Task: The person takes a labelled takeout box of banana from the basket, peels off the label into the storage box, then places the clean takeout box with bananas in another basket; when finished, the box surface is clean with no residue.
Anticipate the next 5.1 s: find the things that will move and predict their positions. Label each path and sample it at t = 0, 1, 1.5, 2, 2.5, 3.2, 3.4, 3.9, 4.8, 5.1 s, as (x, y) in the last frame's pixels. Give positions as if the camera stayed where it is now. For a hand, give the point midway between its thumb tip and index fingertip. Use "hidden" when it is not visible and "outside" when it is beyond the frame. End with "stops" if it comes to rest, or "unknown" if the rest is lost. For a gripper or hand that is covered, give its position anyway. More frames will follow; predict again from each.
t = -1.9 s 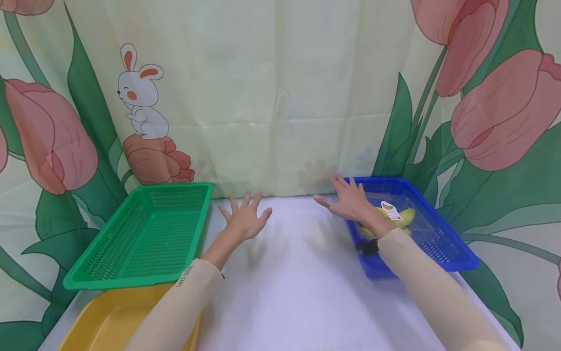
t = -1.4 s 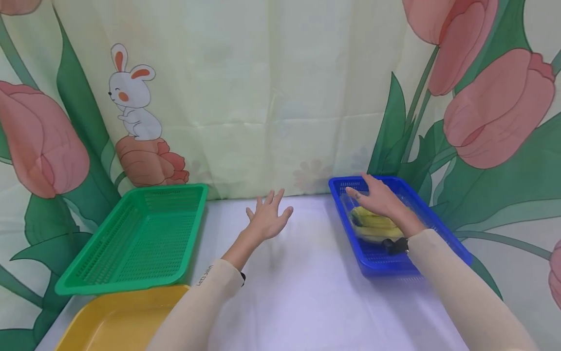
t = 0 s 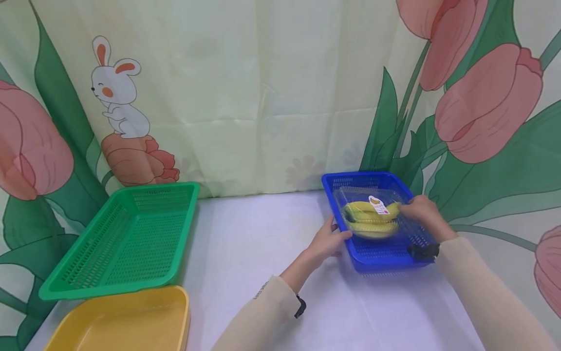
clear plastic box of bananas: hidden (374, 213) (377, 211) (376, 211) (376, 210) (376, 207) (379, 204) (368, 185) (323, 185) (309, 187)
white banana sticker label: hidden (379, 201) (377, 204) (376, 204) (375, 203) (376, 199) (380, 196) (373, 176) (329, 172) (313, 174)
left hand: (347, 224) (352, 226) (352, 225) (352, 225) (351, 225) (353, 227) (351, 228) (350, 228) (284, 206) (263, 184)

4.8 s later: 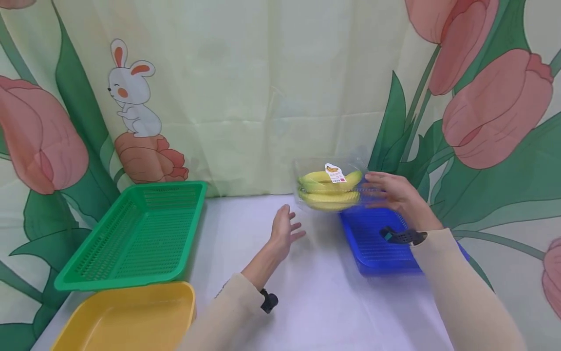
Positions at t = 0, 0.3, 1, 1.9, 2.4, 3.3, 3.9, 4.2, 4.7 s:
clear plastic box of bananas: (330, 186) (315, 188) (288, 199) (273, 230) (274, 245) (275, 248) stops
white banana sticker label: (335, 174) (320, 175) (289, 187) (274, 220) (274, 236) (275, 238) stops
left hand: (290, 206) (270, 184) (254, 189) (241, 221) (241, 235) (242, 234) (250, 228) stops
right hand: (370, 175) (355, 177) (325, 188) (310, 220) (311, 235) (312, 228) (280, 224) (274, 227) (272, 232)

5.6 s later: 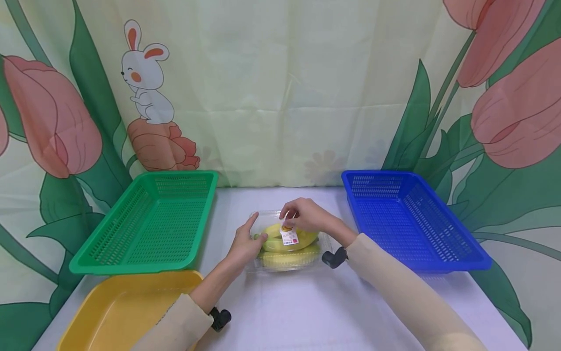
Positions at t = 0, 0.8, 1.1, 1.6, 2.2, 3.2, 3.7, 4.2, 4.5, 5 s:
right hand: (285, 223) (287, 227) (288, 227) (288, 227) (292, 229) (294, 231) stops

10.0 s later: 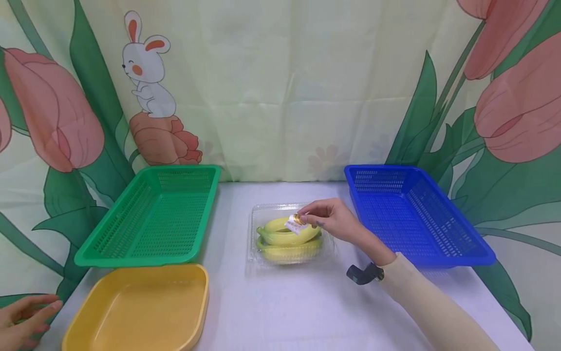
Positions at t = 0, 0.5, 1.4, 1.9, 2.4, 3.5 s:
white banana sticker label: (295, 223) (290, 227) (271, 237) (259, 253) (258, 262) (258, 303)
yellow plastic tray: (140, 311) (168, 312) (209, 313) (237, 299) (246, 298) (246, 298)
right hand: (302, 219) (298, 222) (277, 233) (265, 249) (263, 260) (260, 299)

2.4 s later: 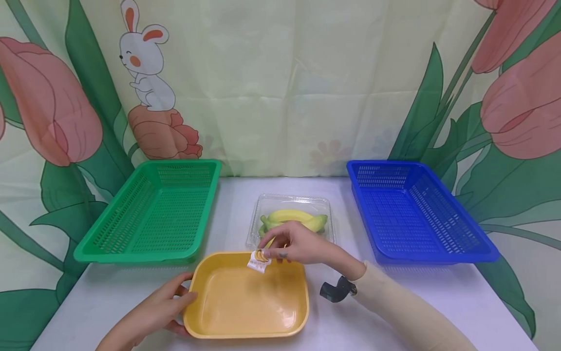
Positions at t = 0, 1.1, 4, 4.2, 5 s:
white banana sticker label: (259, 259) (259, 300) (163, 307) stops
yellow plastic tray: (247, 295) (247, 295) (138, 305) stops
right hand: (265, 257) (261, 296) (328, 209) stops

